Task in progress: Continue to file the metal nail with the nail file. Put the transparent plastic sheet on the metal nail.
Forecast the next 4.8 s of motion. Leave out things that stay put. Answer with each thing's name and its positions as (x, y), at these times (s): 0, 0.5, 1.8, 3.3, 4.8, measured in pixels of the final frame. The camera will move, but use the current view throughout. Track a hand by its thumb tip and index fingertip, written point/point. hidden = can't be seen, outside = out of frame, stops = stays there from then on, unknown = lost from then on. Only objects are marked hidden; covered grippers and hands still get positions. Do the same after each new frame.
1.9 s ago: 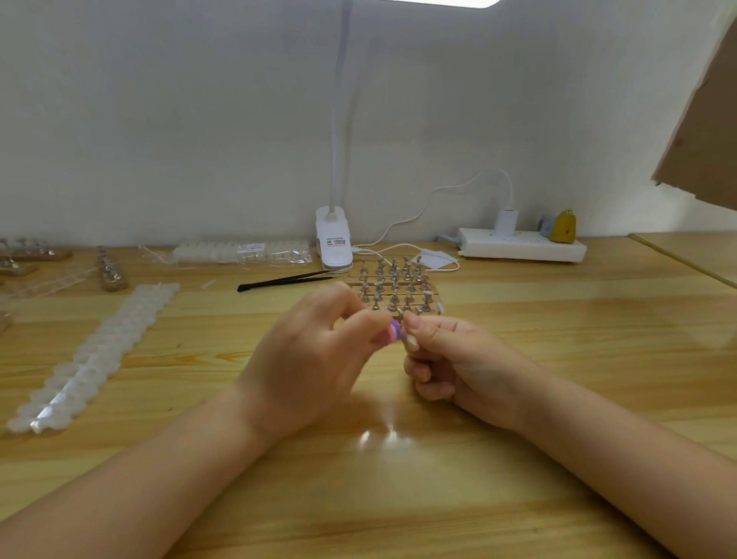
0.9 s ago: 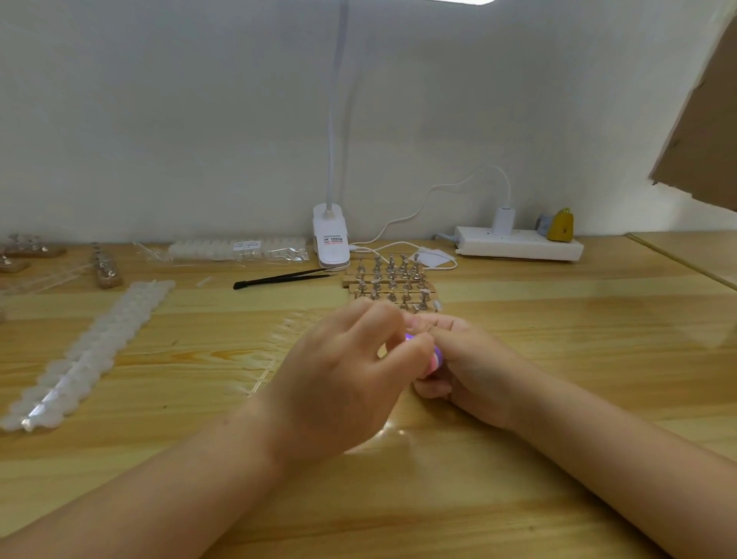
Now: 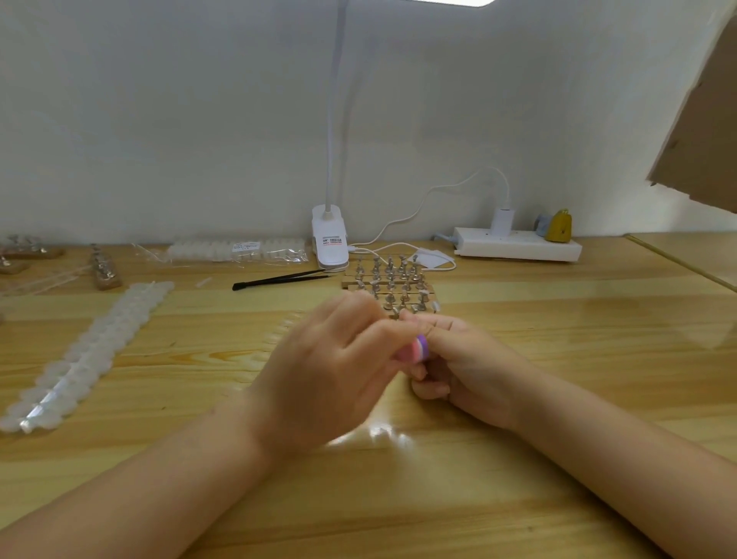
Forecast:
pink and purple nail buffer: (415, 349) (388, 330) (393, 337) (383, 362) (378, 371)
left hand: (406, 342)/(408, 330) (376, 323)/(372, 321) (384, 329)/(372, 333) (393, 371)/(386, 357) (343, 312)/(344, 305)
right hand: (395, 317)/(399, 350) (396, 314)/(410, 347) (393, 318)/(406, 344) (407, 303)/(410, 334) (430, 327)/(443, 307)

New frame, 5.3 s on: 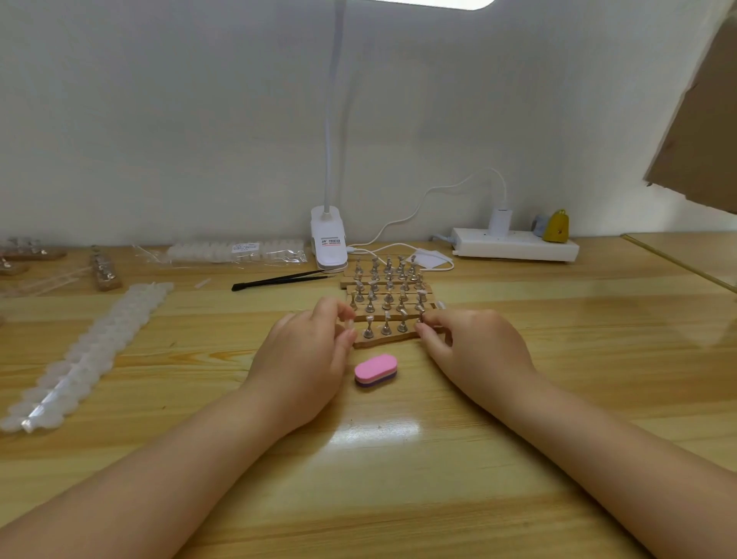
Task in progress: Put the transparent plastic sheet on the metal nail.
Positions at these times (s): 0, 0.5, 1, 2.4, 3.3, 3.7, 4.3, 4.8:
translucent nail tip: hidden hidden (387, 324) (388, 320) (393, 322) (405, 317) (424, 310) (440, 304)
clear sprue of nail tips: hidden hidden (257, 367) (257, 367) (257, 367) (257, 367) (257, 367) (299, 329)
metal nail stand: (421, 321) (410, 324) (397, 328) (397, 324) (399, 328) hidden hidden hidden
left hand: (353, 320)/(352, 310) (353, 320)/(351, 307) (396, 337)/(391, 317) (398, 334)/(395, 309) (391, 336)/(395, 326) (396, 339)/(399, 320) (371, 313)/(381, 299) (296, 326)/(258, 348)
right hand: (418, 314)/(418, 313) (422, 314)/(417, 312) (394, 334)/(390, 332) (395, 335)/(389, 328) (387, 355)/(394, 317) (392, 341)/(385, 321) (418, 315)/(415, 318) (413, 329)/(442, 355)

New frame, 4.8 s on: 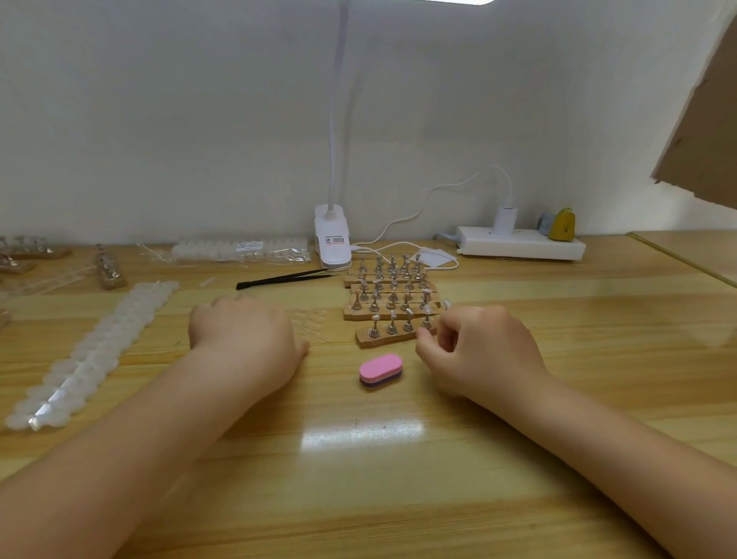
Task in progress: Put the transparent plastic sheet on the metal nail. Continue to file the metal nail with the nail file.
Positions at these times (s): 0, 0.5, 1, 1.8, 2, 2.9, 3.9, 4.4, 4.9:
pink and purple nail buffer: (381, 370) (381, 370) (381, 370) (381, 370) (381, 370) (382, 366) (382, 304) (430, 337) (380, 304)
translucent nail tip: hidden hidden hidden (389, 316) (389, 314) (408, 313) (407, 318) (407, 321) (408, 324)
clear sprue of nail tips: (304, 328) (304, 298) (378, 307) (376, 317) (359, 343) (250, 373) stops
left hand: (301, 324)/(262, 346) (292, 289)/(286, 282) (383, 322)/(381, 310) (383, 309)/(385, 321) (381, 305)/(386, 324) (395, 348)/(390, 342) (361, 308)/(397, 300) (396, 334)/(437, 337) (354, 317)/(393, 303)
right hand: (418, 328)/(447, 354) (402, 325)/(425, 357) (403, 306)/(394, 313) (391, 324)/(383, 327) (396, 324)/(391, 329) (411, 317)/(403, 318) (411, 325)/(413, 331) (409, 341)/(409, 342) (410, 330)/(413, 339)

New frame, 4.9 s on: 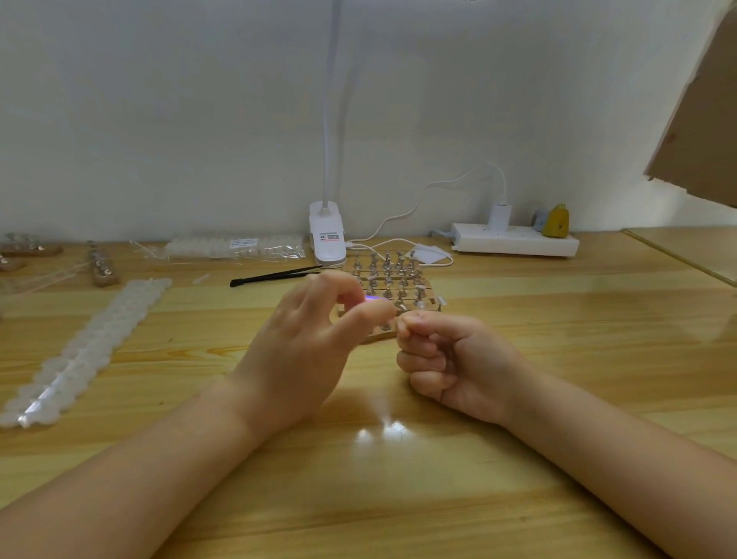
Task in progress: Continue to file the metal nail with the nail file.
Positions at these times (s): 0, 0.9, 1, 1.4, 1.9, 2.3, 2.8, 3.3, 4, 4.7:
pink and purple nail buffer: (373, 300) (399, 317) (397, 315) (393, 310) (365, 297) (375, 299) (422, 328) (405, 331) (417, 340) (424, 348)
left hand: (347, 313)/(386, 299) (368, 317)/(408, 319) (364, 320)/(399, 311) (356, 318)/(400, 310) (349, 312)/(381, 298) (358, 318)/(383, 299) (392, 331)/(417, 327) (382, 320)/(404, 308) (403, 334)/(413, 320) (403, 341)/(415, 331)
right hand: (403, 326)/(406, 334) (398, 332)/(402, 336) (399, 329)/(402, 335) (401, 332)/(402, 336) (406, 316)/(403, 321) (408, 313)/(416, 319) (401, 320)/(402, 324) (404, 320)/(404, 322) (400, 326)/(399, 326) (399, 328)/(406, 335)

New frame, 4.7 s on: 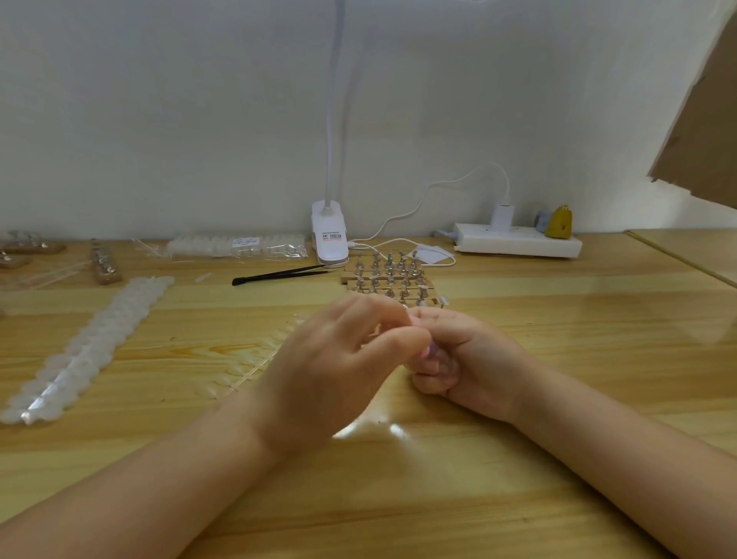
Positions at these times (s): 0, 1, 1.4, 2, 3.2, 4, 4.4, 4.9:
pink and purple nail buffer: (426, 348) (388, 324) (377, 311) (380, 309) (399, 327) (378, 313) (387, 309) (382, 321)
left hand: (405, 341)/(417, 331) (387, 325)/(392, 308) (377, 321)/(377, 299) (381, 317)/(386, 290) (393, 323)/(394, 314) (382, 316)/(372, 305) (386, 316)/(388, 294) (381, 323)/(385, 303)
right hand: (401, 328)/(408, 335) (406, 315)/(405, 318) (404, 314)/(402, 316) (407, 312)/(405, 314) (405, 316)/(407, 320) (403, 319)/(403, 320) (405, 316)/(404, 317) (407, 313)/(405, 314)

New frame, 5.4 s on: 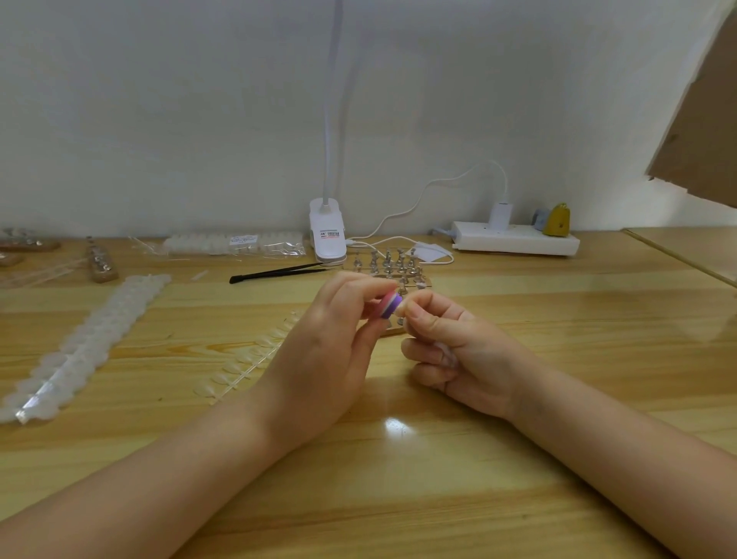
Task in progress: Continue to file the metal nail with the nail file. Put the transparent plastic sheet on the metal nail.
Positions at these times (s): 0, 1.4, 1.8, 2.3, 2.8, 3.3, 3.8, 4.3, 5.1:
pink and purple nail buffer: (387, 305) (379, 332) (375, 367) stops
translucent nail tip: (402, 309) (408, 300) (396, 312) hidden hidden hidden (378, 316) (380, 318) (389, 313)
metal nail stand: hidden hidden hidden hidden (410, 317) (414, 315) (390, 317) (389, 321) (397, 321)
left hand: (379, 314)/(391, 285) (380, 331)/(379, 325) (401, 334)/(402, 304) (361, 308)/(349, 298) (363, 315)/(355, 310) (371, 319)/(361, 313) (390, 324)/(380, 309) (393, 328)/(384, 312) (396, 318)/(386, 299)
right hand: (405, 311)/(402, 312) (411, 296)/(411, 311) (394, 315)/(391, 336) (408, 306)/(414, 342) (409, 317)/(404, 312) (410, 312)/(408, 312) (393, 330)/(384, 322) (390, 331)/(379, 317) (389, 326)/(385, 322)

